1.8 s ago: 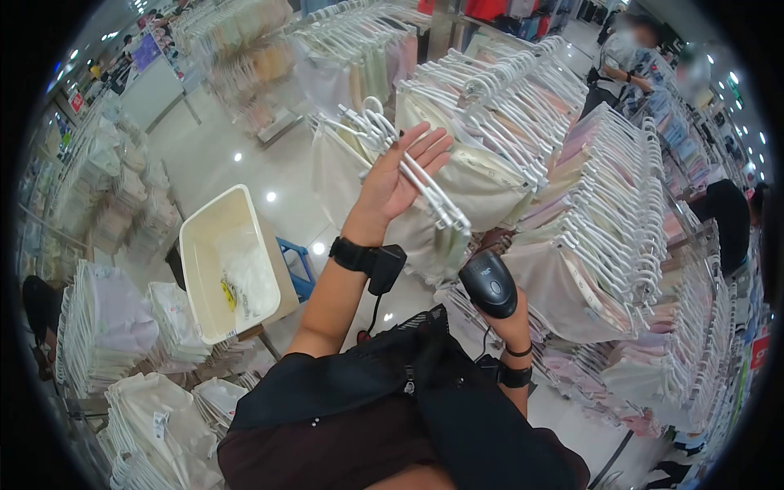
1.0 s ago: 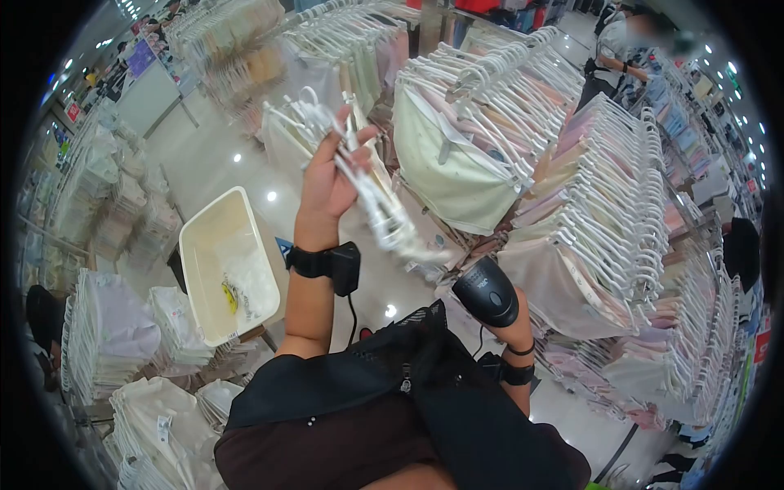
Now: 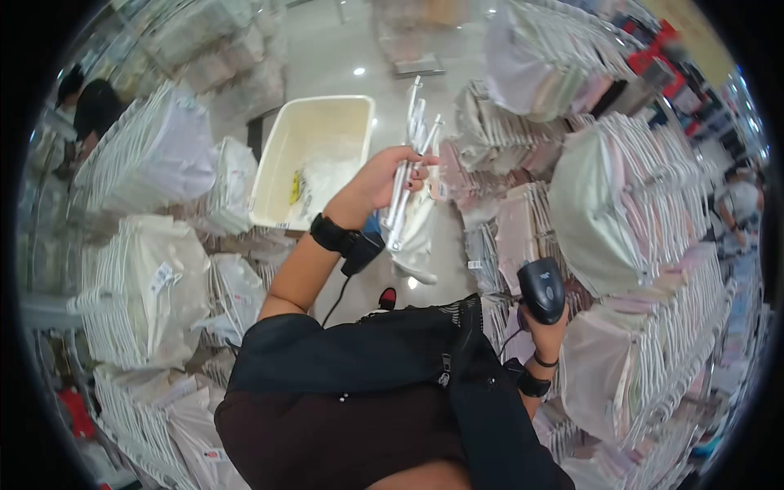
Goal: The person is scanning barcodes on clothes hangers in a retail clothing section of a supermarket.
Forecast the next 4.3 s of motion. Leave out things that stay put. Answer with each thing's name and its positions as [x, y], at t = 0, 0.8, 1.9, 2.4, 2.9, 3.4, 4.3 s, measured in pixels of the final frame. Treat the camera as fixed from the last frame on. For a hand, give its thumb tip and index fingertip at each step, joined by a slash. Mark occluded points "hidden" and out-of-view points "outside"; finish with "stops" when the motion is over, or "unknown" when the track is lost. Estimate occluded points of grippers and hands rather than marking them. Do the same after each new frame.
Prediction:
black handheld barcode scanner: [541, 289] [458, 242] [467, 271] [526, 370] [566, 472] [570, 474] [540, 474]
bunch of cream underwear on white hangers: [414, 190] [285, 154] [325, 176] [324, 195] stops
bunch of pink and pastel underwear on white hangers: [594, 367] [594, 367] [594, 367] [594, 367] [594, 367] [604, 363] [497, 398]
left hand: [414, 153]/[432, 156] [298, 167]/[298, 157] [339, 186]/[342, 186] [521, 239]/[529, 225] [631, 435]/[649, 407] [629, 450]/[647, 426] [528, 486]/[538, 486]
right hand: [520, 306]/[540, 290] [445, 255]/[456, 243] [450, 280]/[473, 270] [511, 386]/[528, 366] [551, 481]/[567, 466] [553, 484]/[568, 470] [527, 485]/[539, 471]

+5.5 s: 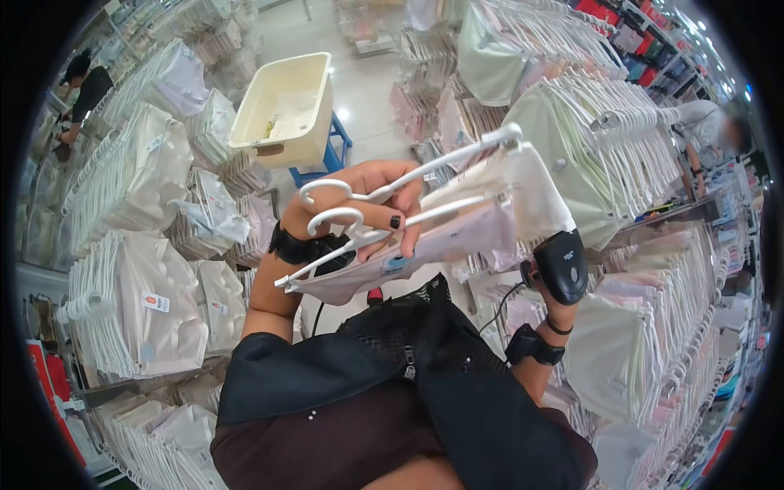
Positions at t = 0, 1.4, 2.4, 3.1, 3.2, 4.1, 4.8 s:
black handheld barcode scanner: [561, 265] [568, 262] [489, 275] [541, 293] [543, 297] [540, 391] [561, 467]
bunch of pink and pastel underwear on white hangers: [435, 220] [423, 242] [409, 274] [433, 230] [433, 237] [423, 302] [499, 341]
left hand: [400, 223]/[399, 207] [379, 286]/[406, 237] [369, 290]/[395, 255] [446, 187]/[463, 172] [448, 196]/[463, 179] [447, 334]/[446, 294] [546, 419]/[557, 396]
right hand: [527, 280]/[545, 256] [535, 271]/[556, 249] [482, 289]/[483, 257] [518, 308]/[535, 285] [523, 311]/[540, 288] [517, 402]/[537, 381] [538, 472]/[558, 462]

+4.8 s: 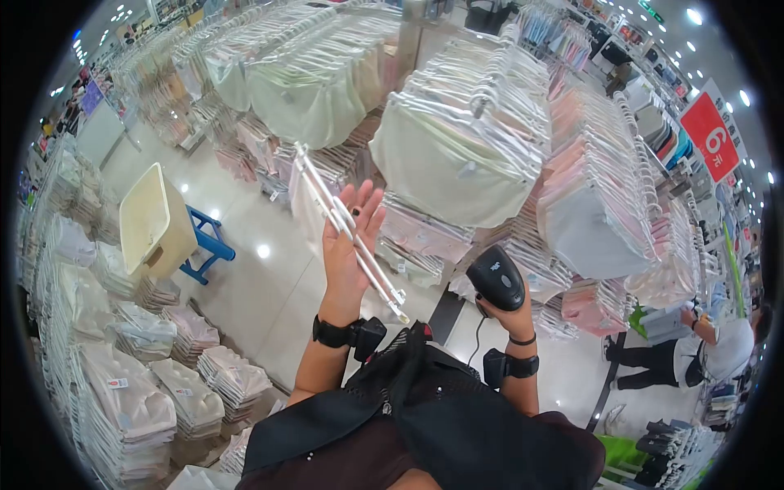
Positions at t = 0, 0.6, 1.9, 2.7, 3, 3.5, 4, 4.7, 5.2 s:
black handheld barcode scanner: [496, 277] [571, 266] [524, 248] [480, 279] [465, 258] [479, 259] [503, 260] [526, 266] [564, 288]
bunch of pink and pastel underwear on white hangers: [343, 233] [485, 180] [423, 251] [396, 264] [388, 267] [362, 252] [369, 234] [440, 268] [526, 338]
left hand: [353, 219]/[350, 198] [484, 141]/[468, 114] [427, 267]/[390, 209] [409, 298]/[376, 242] [375, 257]/[341, 205] [348, 233]/[332, 206] [367, 229]/[350, 205] [433, 271]/[393, 237] [529, 351]/[488, 326]
right hand: [476, 301]/[487, 275] [554, 283]/[566, 261] [519, 277]/[519, 256] [484, 303]/[468, 272] [477, 285]/[456, 249] [479, 286]/[473, 258] [498, 287]/[498, 261] [529, 291]/[521, 262] [565, 313]/[558, 289]

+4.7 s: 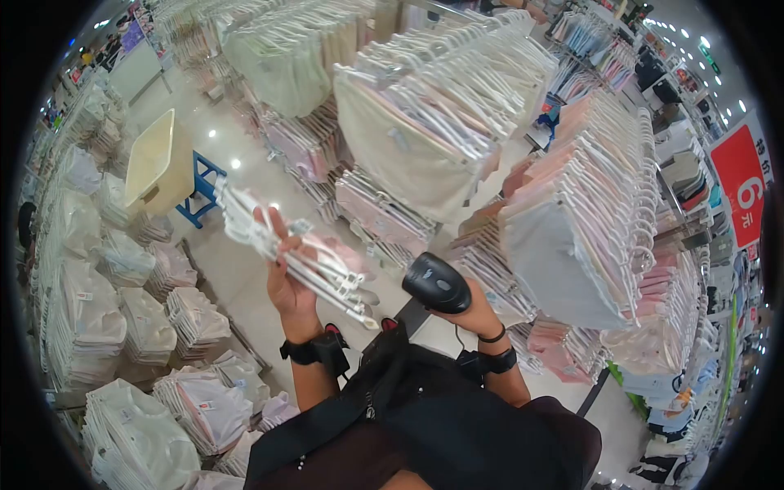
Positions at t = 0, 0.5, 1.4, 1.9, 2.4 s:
black handheld barcode scanner: [436, 283] [487, 324] [585, 389] [616, 364] [622, 360]
bunch of pink and pastel underwear on white hangers: [300, 255] [364, 366] [508, 387] [587, 341] [600, 332]
left hand: [279, 256]/[263, 213] [355, 383]/[305, 333] [504, 373]/[521, 350] [600, 318]/[598, 282] [626, 314]/[609, 258]
right hand: [430, 314]/[431, 276] [479, 354]/[478, 323] [571, 407]/[581, 387] [605, 381]/[612, 362] [613, 375]/[619, 361]

